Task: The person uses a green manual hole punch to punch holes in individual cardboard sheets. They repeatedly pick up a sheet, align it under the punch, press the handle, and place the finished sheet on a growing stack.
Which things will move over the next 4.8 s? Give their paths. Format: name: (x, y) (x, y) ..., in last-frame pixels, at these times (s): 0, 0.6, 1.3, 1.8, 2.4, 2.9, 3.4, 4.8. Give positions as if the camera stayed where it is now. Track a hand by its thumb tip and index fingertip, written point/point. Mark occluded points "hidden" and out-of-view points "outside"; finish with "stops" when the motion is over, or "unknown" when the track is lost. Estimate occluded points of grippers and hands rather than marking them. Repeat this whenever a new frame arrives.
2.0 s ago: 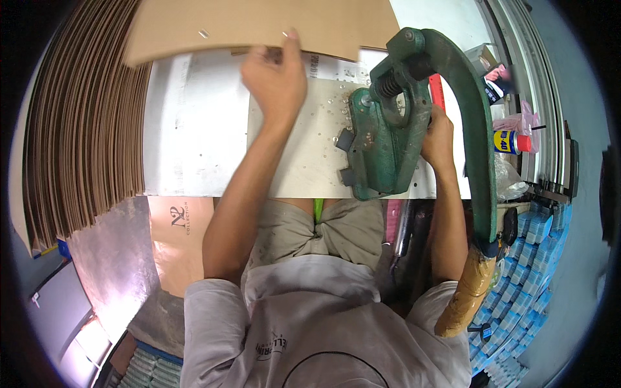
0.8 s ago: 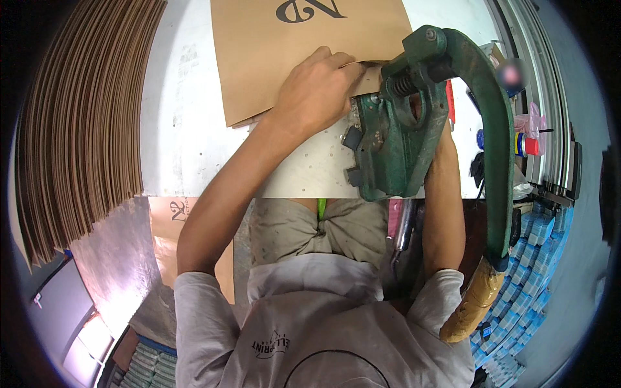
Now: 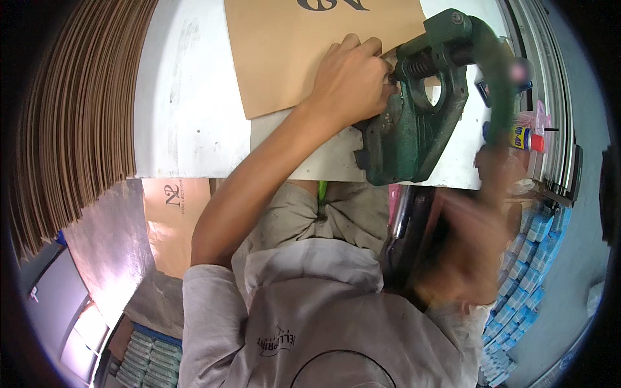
brown paper bag with logo: (315, 29) (316, 8) (349, 4) (374, 19) (370, 21) hidden hidden hidden
green punch lever with taped handle: (498, 141) (513, 153) (513, 153) (513, 153) (481, 128) (510, 146) stops
left hand: (379, 85)/(375, 68) (330, 74)/(351, 55) (331, 54)/(350, 40) (378, 84)/(375, 67) (376, 81)/(375, 64) outside unknown
right hand: (423, 236)/(443, 163) (432, 103)/(434, 94) (411, 64)/(403, 64) (415, 79)/(408, 82) (406, 234)/(422, 159) (426, 112)/(427, 99) (421, 105)/(424, 100) (430, 102)/(431, 101)

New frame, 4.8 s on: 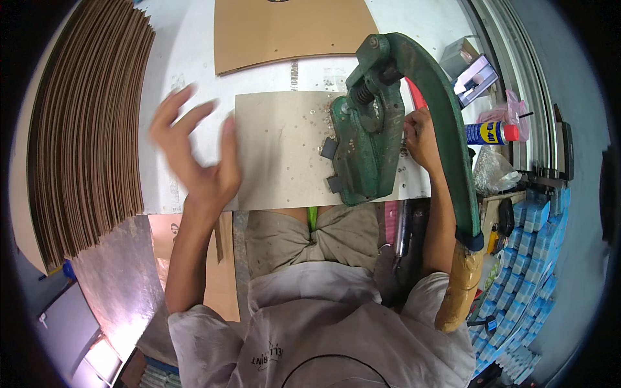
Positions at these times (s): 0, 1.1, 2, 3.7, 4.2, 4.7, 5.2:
brown paper bag with logo: (289, 24) (289, 27) (284, 54) (279, 66) (283, 55) (321, 57) (324, 58)
left hand: (226, 120)/(211, 104) (304, 59)/(320, 48) (325, 102)/(335, 89) (278, 126)/(306, 100) (271, 100)/(291, 84) (341, 114)/(338, 96) (349, 116)/(345, 100)
right hand: (408, 122)/(408, 120) (361, 120)/(361, 107) (376, 98)/(366, 97) (394, 129)/(396, 118) (365, 120)/(363, 104) (385, 101)/(377, 101) (408, 215)/(402, 167)

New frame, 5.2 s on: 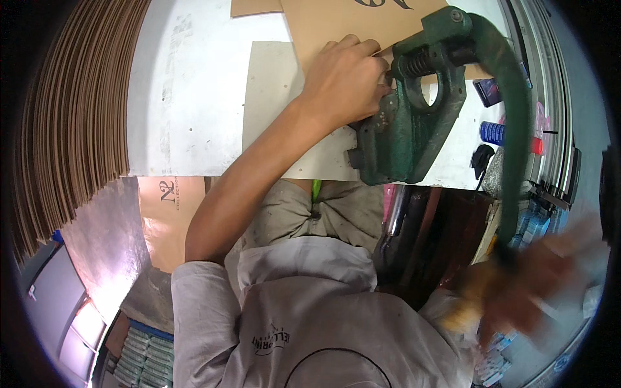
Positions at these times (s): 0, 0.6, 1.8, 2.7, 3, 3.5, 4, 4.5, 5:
brown paper bag with logo: (364, 17) outside (308, 2) (316, 22) (310, 17) (305, 13) (341, 10) (368, 15) (356, 6)
green punch lever with taped handle: (517, 150) (511, 148) (511, 148) (491, 143) (513, 161) (511, 155) (511, 155) (511, 155) (520, 175)
left hand: (378, 85)/(376, 67) outside (320, 47)/(340, 33) (369, 86)/(366, 65) (355, 79)/(371, 61) (275, 84)/(308, 55) (326, 69)/(353, 51) (376, 85)/(374, 69) (359, 66)/(363, 58)
right hand: (454, 212)/(449, 156) (434, 104)/(433, 91) (396, 85)/(396, 70) (419, 211)/(406, 175) (511, 255)/(512, 176) (414, 92)/(416, 83) (408, 75)/(403, 71) (459, 96)/(456, 88) (504, 314)/(511, 200)

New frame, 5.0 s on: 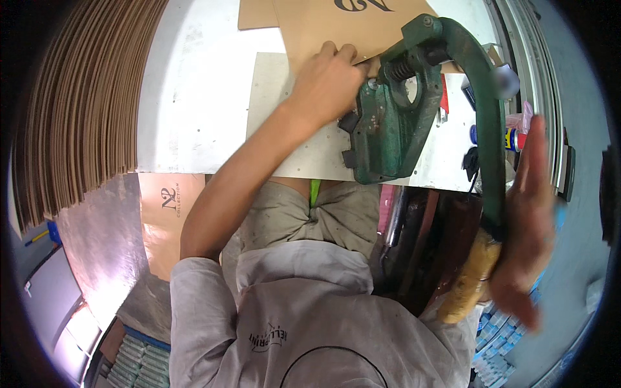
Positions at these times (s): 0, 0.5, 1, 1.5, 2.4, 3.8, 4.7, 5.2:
brown paper bag with logo: (257, 14) (257, 14) (257, 14) (257, 14) outside (314, 30) (313, 34) (314, 25)
green punch lever with taped handle: (492, 150) (488, 138) (488, 138) (488, 138) (488, 138) (488, 138) (471, 133) (480, 148)
right hand: (496, 287)/(486, 172) (417, 126)/(416, 117) (414, 112)/(414, 108) (403, 101)/(398, 91) (408, 116)/(410, 104) (403, 88)/(395, 85) (421, 253)/(424, 149) (407, 110)/(412, 103)

